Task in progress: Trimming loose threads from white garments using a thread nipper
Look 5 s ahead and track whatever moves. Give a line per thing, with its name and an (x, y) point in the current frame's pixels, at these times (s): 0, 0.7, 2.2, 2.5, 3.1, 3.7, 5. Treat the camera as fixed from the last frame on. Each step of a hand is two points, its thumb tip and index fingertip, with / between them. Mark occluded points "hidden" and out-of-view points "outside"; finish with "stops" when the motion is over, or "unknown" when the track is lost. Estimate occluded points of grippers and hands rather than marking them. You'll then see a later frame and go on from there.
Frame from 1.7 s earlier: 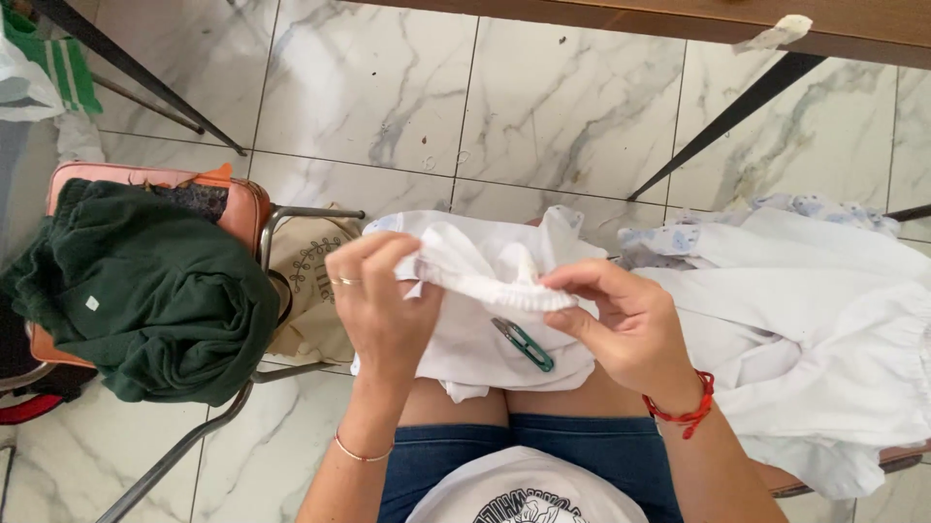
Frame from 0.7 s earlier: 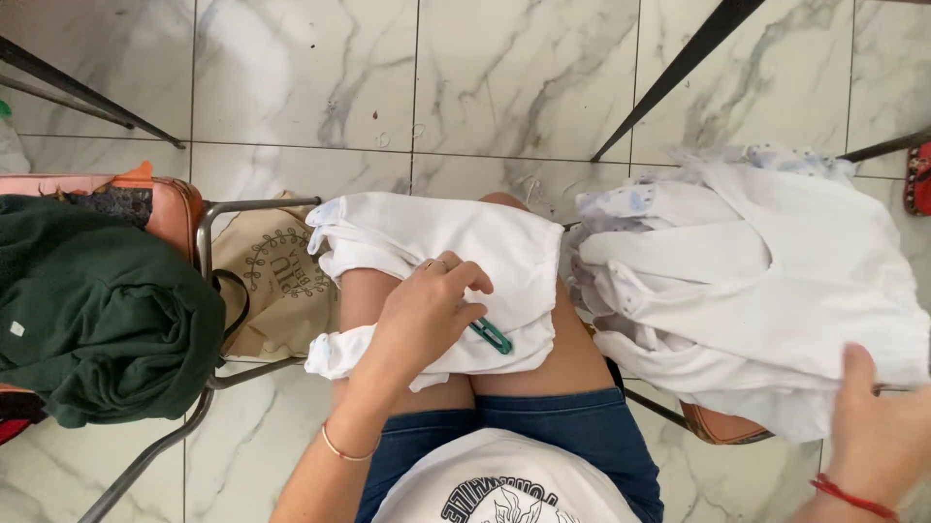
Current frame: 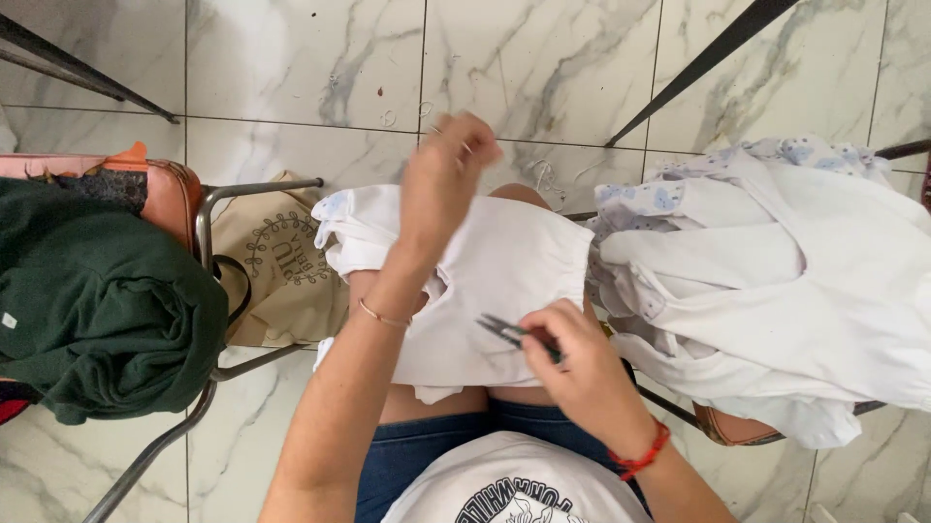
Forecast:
white baby pants with blue floral cuffs: (495, 283) (475, 256) (461, 274) stops
green thread nipper: (524, 338) (625, 219) (571, 305) (595, 306) (572, 246) (615, 196) (538, 293)
left hand: (487, 154)/(488, 147) (519, 301)/(507, 281) (514, 307)/(517, 289) (487, 300)/(495, 285) (463, 299)/(474, 291) (462, 291)/(472, 282) (477, 285)/(490, 300)
right hand: (525, 338)/(520, 325) (586, 199)/(594, 198) (530, 311)/(537, 294) (560, 303)/(566, 291) (550, 233)/(546, 211) (598, 170)/(604, 164) (540, 333)/(530, 271)

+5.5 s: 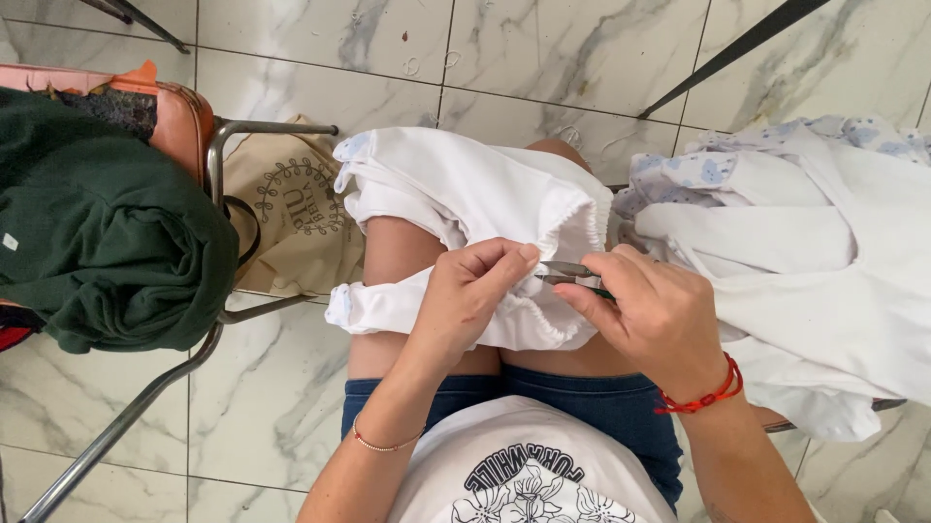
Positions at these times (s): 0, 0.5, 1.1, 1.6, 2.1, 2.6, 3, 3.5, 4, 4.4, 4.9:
white baby pants with blue floral cuffs: (502, 230) (502, 230) (500, 228) (493, 225) (491, 221) (494, 219) (518, 222) (502, 220) (504, 227) (517, 229) (490, 258)
green thread nipper: (579, 279) (637, 279) (540, 306) (548, 293) (546, 277) (578, 312) outside (615, 285) (646, 266) (623, 263) (665, 301)
left hand: (532, 253)/(542, 272) (524, 255)/(519, 255) (494, 310)/(511, 265) (498, 313)/(527, 286) (496, 312)/(527, 268) (498, 308)/(533, 257) (534, 280)/(507, 246) (508, 258)/(513, 254) (503, 261)/(501, 253) (508, 307)/(515, 315) (446, 362)/(455, 331)
right hand: (562, 287)/(586, 272) (586, 288)/(596, 276) (533, 305)/(533, 293) (543, 291)/(540, 277) (535, 279)/(538, 266) (552, 322)/(548, 320) outside (541, 281)/(543, 275) (585, 243)/(590, 252) (556, 285)/(617, 270) (602, 301)/(644, 316)

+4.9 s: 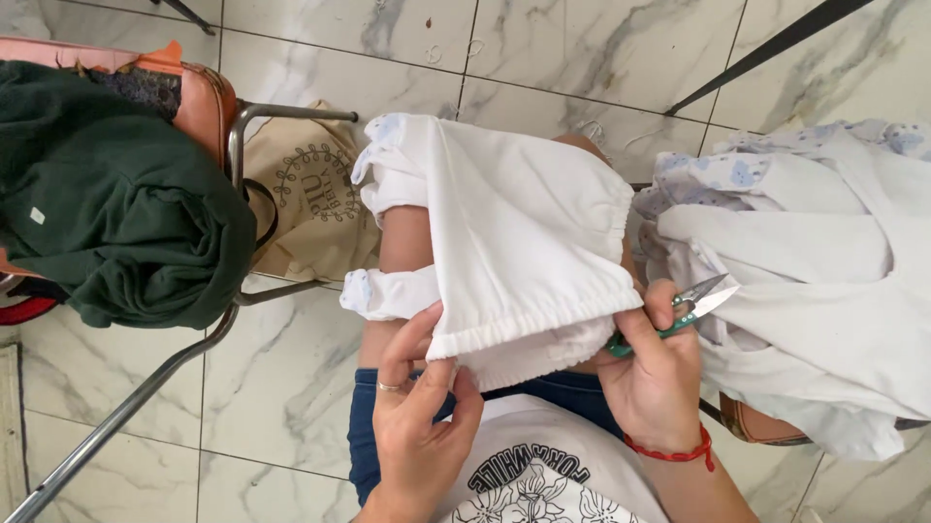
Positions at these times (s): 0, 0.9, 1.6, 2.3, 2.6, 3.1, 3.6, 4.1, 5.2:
white baby pants with blue floral cuffs: (502, 261) (499, 262) (510, 274) (535, 280) (528, 290) (536, 295) (534, 312) (522, 286) (544, 311)
green thread nipper: (681, 312) (641, 253) (613, 273) (607, 250) (593, 268) (608, 243) (602, 247) (688, 284) (617, 329)
left hand: (454, 365)/(464, 335) (498, 298)/(472, 247) (482, 272)/(465, 243) (513, 284)/(511, 269) (516, 299)/(487, 281) (531, 318)/(529, 289) (532, 349)/(544, 329) (548, 307)/(533, 297) (559, 341)/(523, 346)
right hand: (615, 310)/(658, 327) (559, 303)/(621, 279) (523, 321)/(581, 294) (549, 273)/(581, 248) (545, 286)/(563, 265) (562, 280)/(571, 249) (552, 271)/(563, 267) (657, 283)/(649, 283) (585, 336)/(613, 343)

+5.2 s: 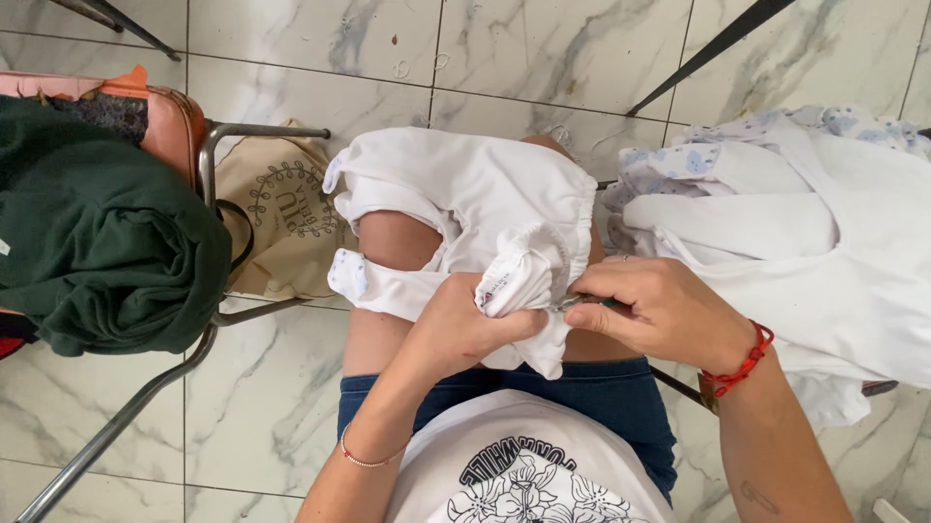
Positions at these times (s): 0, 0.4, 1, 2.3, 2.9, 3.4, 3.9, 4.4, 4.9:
white baby pants with blue floral cuffs: (521, 291) (522, 293) (519, 290) (527, 279) (526, 283) (515, 279) (514, 279) (508, 279) (503, 321)
green thread nipper: (589, 302) (583, 310) (643, 296) (590, 303) (582, 304) (732, 217) (563, 214) (600, 272) (626, 282)
left hand: (536, 318)/(503, 326) (542, 321)/(518, 324) (539, 285)/(530, 288) (552, 287)/(527, 293) (552, 287)/(544, 282) (534, 295)/(522, 275) (547, 301)/(543, 263) (500, 287)/(480, 256) (465, 259)/(465, 290)
right hand: (560, 310)/(587, 317) (567, 319)/(579, 318) (587, 328)/(592, 289) (579, 314)/(591, 311) (575, 308)/(596, 324) (682, 183)/(688, 197) (548, 229)/(549, 247) (523, 313)/(600, 308) (545, 289)/(617, 302)

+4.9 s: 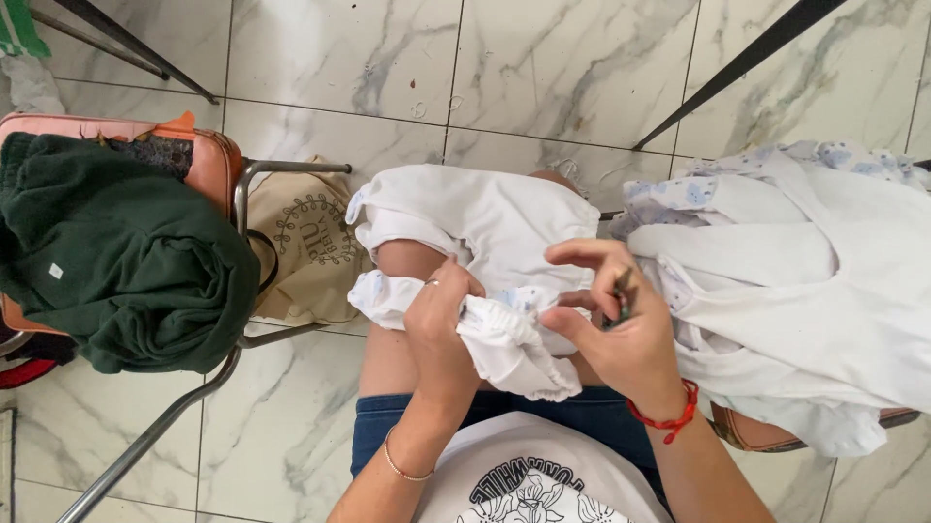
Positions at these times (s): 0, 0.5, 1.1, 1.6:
white baby pants with blue floral cuffs: (509, 337) (486, 285) (526, 281) (550, 281)
green thread nipper: (620, 301) (646, 276) (605, 237) (634, 231)
left hand: (475, 281)/(475, 308) (442, 286)/(483, 262) (514, 294)/(507, 273) (559, 344)/(528, 288)
right hand: (547, 308)/(612, 319) (538, 296)/(626, 292) (539, 258)/(593, 256) (597, 261)/(604, 228)

